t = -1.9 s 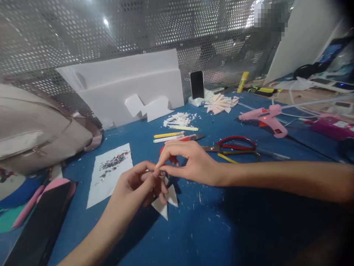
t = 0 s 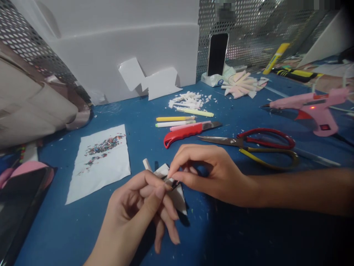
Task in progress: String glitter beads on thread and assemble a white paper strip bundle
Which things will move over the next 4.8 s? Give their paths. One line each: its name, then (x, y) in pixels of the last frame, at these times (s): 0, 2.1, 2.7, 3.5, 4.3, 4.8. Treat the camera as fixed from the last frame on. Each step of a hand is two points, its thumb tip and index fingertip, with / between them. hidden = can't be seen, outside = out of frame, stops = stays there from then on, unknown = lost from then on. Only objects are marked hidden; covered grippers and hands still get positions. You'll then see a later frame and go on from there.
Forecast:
thin dark thread with glitter beads: (168, 182) (170, 194) (169, 192) (169, 192) (168, 191) (167, 193)
left hand: (170, 184)/(170, 197) (163, 199)/(168, 203) (161, 198)/(169, 204) (163, 198)/(167, 206) (161, 196)/(167, 211) (166, 196)/(171, 202)
right hand: (173, 176)/(172, 179) (174, 207)/(181, 183) (174, 205)/(180, 183) (174, 207)/(181, 185) (169, 190)/(168, 186) (167, 188)/(171, 189)

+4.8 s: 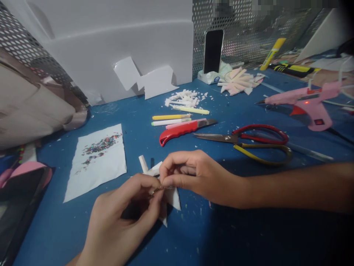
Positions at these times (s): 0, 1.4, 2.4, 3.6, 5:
right hand: (158, 184)/(163, 185) (160, 182)/(165, 186) (162, 188)/(167, 173) (161, 187)/(167, 175) (160, 189)/(160, 174)

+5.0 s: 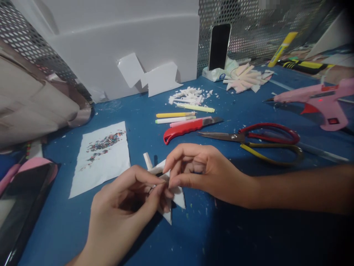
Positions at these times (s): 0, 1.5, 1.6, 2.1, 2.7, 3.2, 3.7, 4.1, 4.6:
thin dark thread with glitter beads: (159, 185) (165, 188) (165, 188) (169, 189) (169, 184) (168, 184) (164, 185) (167, 184) (167, 183)
left hand: (162, 185)/(166, 192) (161, 184)/(164, 200) (161, 182)/(162, 198) (169, 188)/(169, 188) (164, 186)/(172, 188) (164, 189)/(167, 190) (166, 185)/(166, 190) (166, 185)/(168, 194) (167, 183)/(167, 193)
right hand: (166, 188)/(166, 173) (167, 199)/(173, 187) (168, 200)/(174, 188) (170, 195)/(175, 187) (171, 189)/(176, 183) (174, 188)/(176, 187) (172, 191)/(169, 178) (174, 184)/(168, 180) (174, 181)/(172, 181)

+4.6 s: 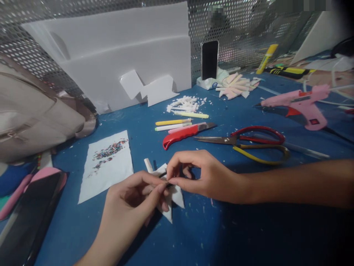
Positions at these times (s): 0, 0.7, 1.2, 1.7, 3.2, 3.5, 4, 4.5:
left hand: (166, 183)/(167, 193) (166, 184)/(166, 193) (168, 188)/(168, 188) (167, 186)/(166, 197) (168, 189)/(168, 206) (167, 189)/(167, 209) (166, 188)/(165, 208) (165, 188)/(163, 211)
right hand: (172, 182)/(170, 181) (172, 182)/(171, 183) (172, 182)/(172, 183) (171, 184)/(172, 185) (173, 186)/(172, 186) stops

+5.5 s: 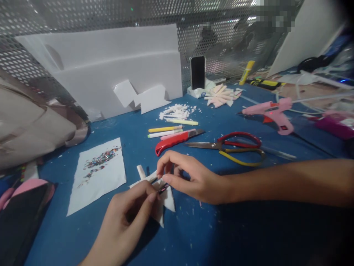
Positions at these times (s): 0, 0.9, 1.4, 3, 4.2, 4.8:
pink hot glue gun: (272, 112) (273, 112) (266, 113) hidden (196, 161) (198, 162)
right hand: (162, 180)/(159, 177) (266, 119)/(270, 119) (257, 123)/(259, 134) unknown

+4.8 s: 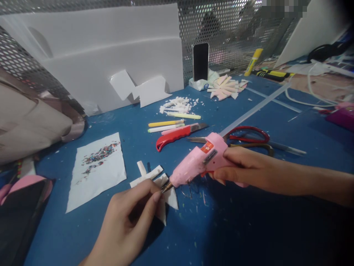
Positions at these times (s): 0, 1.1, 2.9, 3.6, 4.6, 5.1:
right hand: (208, 174)/(220, 182) (207, 174)/(222, 182) (210, 171)/(226, 179) (210, 174)/(225, 181) (213, 173)/(229, 179) unknown

